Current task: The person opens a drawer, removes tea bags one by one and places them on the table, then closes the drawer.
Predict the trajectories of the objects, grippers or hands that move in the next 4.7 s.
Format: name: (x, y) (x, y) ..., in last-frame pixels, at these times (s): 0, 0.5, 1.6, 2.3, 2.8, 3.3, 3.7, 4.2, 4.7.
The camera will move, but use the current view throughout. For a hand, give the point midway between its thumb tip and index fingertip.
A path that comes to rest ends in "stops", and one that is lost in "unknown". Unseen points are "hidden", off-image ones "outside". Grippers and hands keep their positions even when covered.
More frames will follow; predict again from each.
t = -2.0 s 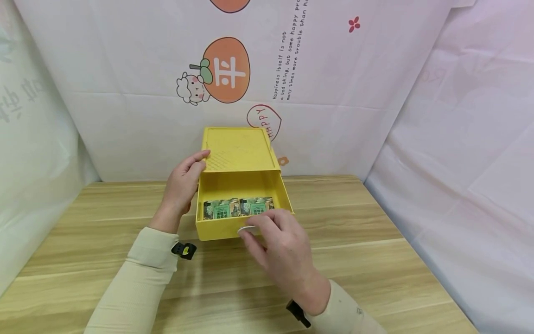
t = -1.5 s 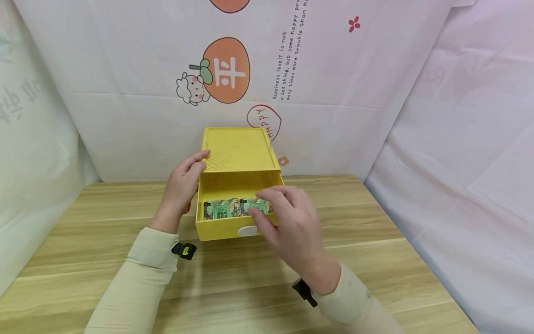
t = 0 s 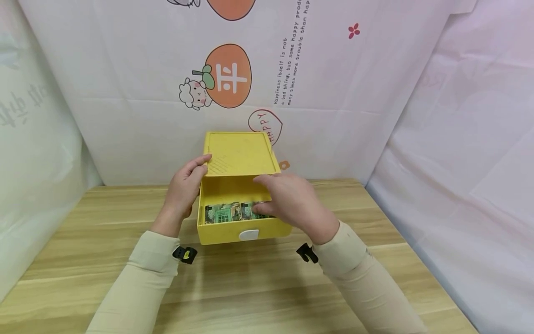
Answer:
green and black tea bag packet: (254, 212) (254, 212) (253, 212) (253, 211) (255, 209) (255, 208) (256, 207) (257, 206) (259, 203)
right hand: (258, 197) (261, 206) (264, 212) (266, 213) (267, 213) (267, 212) (266, 210) (269, 211) (267, 206)

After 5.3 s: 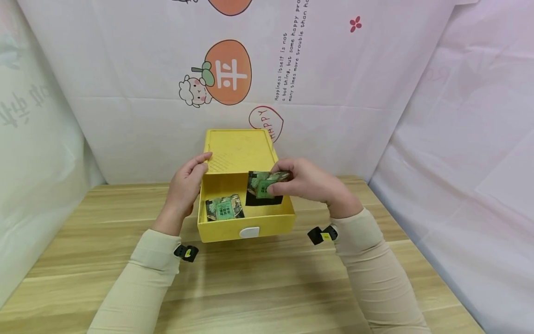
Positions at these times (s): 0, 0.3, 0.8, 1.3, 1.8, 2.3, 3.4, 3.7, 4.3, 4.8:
green and black tea bag packet: (266, 187) (273, 175) (287, 157) (300, 152) (302, 155) (299, 162) (295, 173) (294, 175) (293, 180) (292, 185)
right hand: (275, 189) (281, 176) (291, 154) (305, 145) (308, 151) (305, 159) (303, 172) (302, 174) (300, 182) (299, 188)

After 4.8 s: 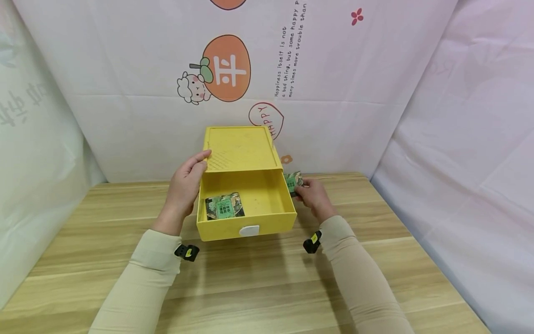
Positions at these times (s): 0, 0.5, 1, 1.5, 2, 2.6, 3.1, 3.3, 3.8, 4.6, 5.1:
green and black tea bag packet: (293, 183) (293, 187) (294, 191) stops
right hand: (300, 186) (299, 192) (300, 200) (302, 204) (303, 203) (302, 204) (302, 203) (302, 203) (302, 202) stops

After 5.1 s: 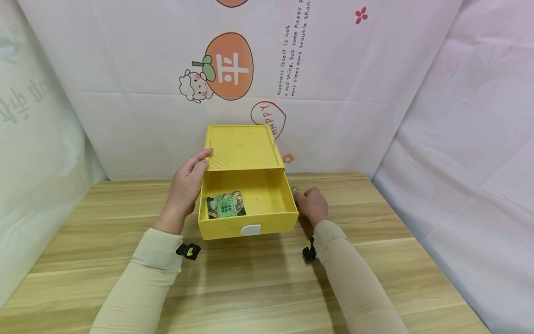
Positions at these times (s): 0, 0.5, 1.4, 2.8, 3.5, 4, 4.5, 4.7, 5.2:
right hand: (305, 198) (305, 183) (299, 158) (261, 182) (250, 202) (248, 205) (245, 206) stops

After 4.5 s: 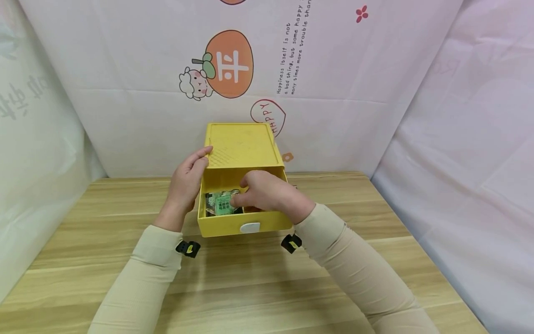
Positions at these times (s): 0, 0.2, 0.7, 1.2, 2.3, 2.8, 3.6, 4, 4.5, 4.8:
green and black tea bag packet: (224, 203) (222, 203) (222, 203) (220, 204) (218, 202) (221, 197) (234, 188) (239, 179) (250, 166) (259, 159)
right hand: (244, 204) (244, 204) (243, 203) (237, 203) (235, 206) (240, 202) (253, 190) (258, 180) (270, 164) (277, 156)

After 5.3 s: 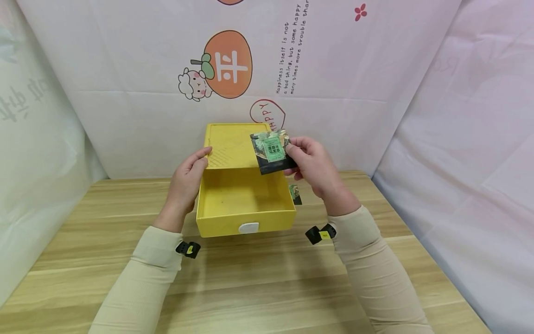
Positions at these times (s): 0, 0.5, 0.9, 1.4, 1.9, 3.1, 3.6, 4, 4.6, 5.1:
green and black tea bag packet: (274, 151) (289, 146) (298, 146) (304, 152) (307, 160) (311, 182) (312, 190) (312, 193) stops
right hand: (291, 146) (306, 141) (316, 142) (320, 149) (322, 158) (325, 179) (327, 188) (327, 191) stops

